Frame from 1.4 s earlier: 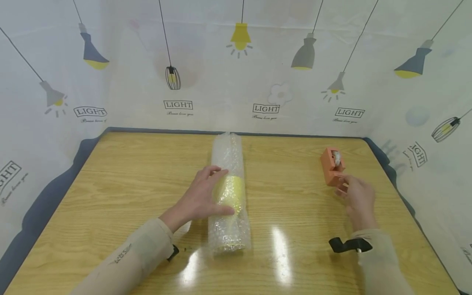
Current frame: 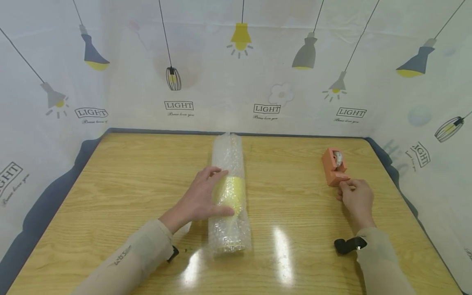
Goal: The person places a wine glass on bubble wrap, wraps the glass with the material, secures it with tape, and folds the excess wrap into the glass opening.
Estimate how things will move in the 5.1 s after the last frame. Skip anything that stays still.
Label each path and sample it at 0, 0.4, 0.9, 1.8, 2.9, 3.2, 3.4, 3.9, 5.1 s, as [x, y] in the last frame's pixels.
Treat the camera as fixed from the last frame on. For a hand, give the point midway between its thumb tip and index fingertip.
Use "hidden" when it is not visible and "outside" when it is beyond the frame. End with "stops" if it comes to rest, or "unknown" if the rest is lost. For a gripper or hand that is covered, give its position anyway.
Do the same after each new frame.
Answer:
right hand: [337, 183] [339, 184] [338, 187] [333, 183] [288, 184] [276, 185] [270, 185] [255, 186] [236, 188]

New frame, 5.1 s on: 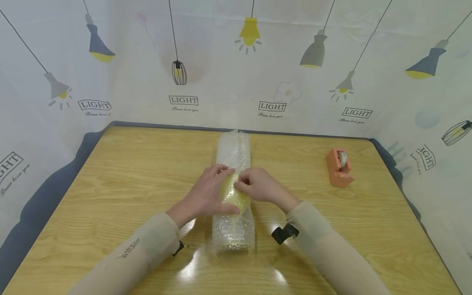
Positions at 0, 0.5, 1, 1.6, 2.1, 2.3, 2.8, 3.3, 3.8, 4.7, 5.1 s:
left hand: [237, 187] [238, 187] [237, 187] [236, 187] [235, 187] [235, 187] [234, 187] [233, 180] [231, 177] [224, 184] [227, 178]

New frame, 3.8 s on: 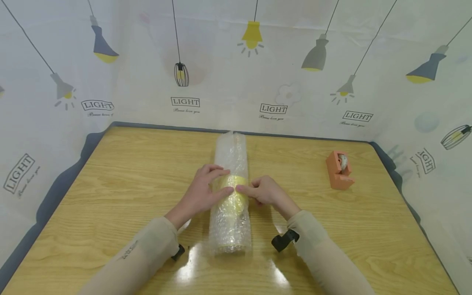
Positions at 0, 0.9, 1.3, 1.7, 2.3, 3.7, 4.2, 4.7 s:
yellow glass in bubble wrap: [232, 193] [231, 193] [231, 189] [234, 180] [238, 169] [241, 163] [240, 164] [241, 167]
left hand: [232, 178] [225, 185] [228, 179] [232, 169] [234, 161] [234, 168] [233, 168] [230, 159]
right hand: [246, 189] [240, 187] [239, 180] [242, 172] [245, 161] [250, 161] [247, 155] [246, 155]

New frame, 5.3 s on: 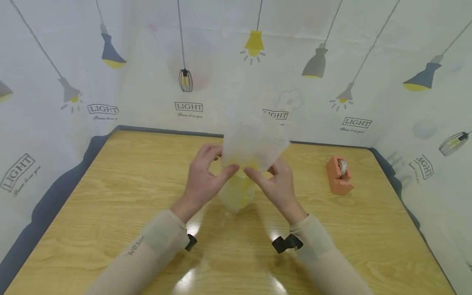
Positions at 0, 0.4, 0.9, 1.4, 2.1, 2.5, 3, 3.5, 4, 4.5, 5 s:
left hand: [236, 159] [235, 159] [236, 162] [236, 163] [236, 161] [226, 156] [231, 158] [230, 152] [234, 153] [235, 156] [234, 157]
right hand: [250, 160] [261, 162] [254, 166] [251, 165] [249, 155] [248, 154] [249, 156] [247, 159] stops

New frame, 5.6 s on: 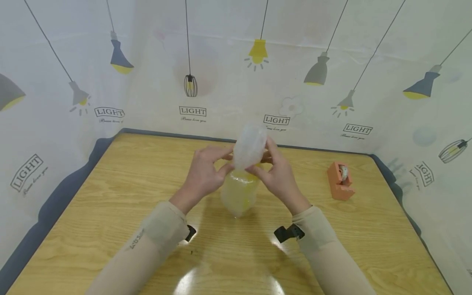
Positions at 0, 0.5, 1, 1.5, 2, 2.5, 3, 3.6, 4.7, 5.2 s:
left hand: [238, 157] [237, 162] [237, 163] [237, 162] [234, 164] [240, 171] [242, 172] [241, 172] [241, 175] [241, 177]
right hand: [251, 152] [249, 154] [248, 158] [247, 158] [246, 162] [248, 165] [251, 166] [254, 163] [252, 164] [250, 169]

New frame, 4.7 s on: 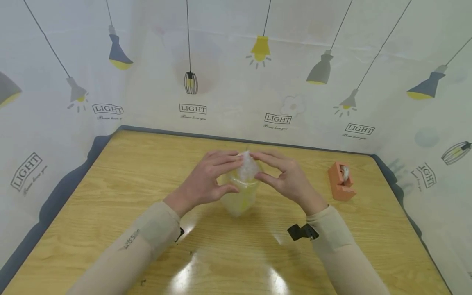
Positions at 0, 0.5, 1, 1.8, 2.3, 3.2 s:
right hand: [253, 165] [251, 169] [250, 170] [253, 174] [254, 173] [250, 175]

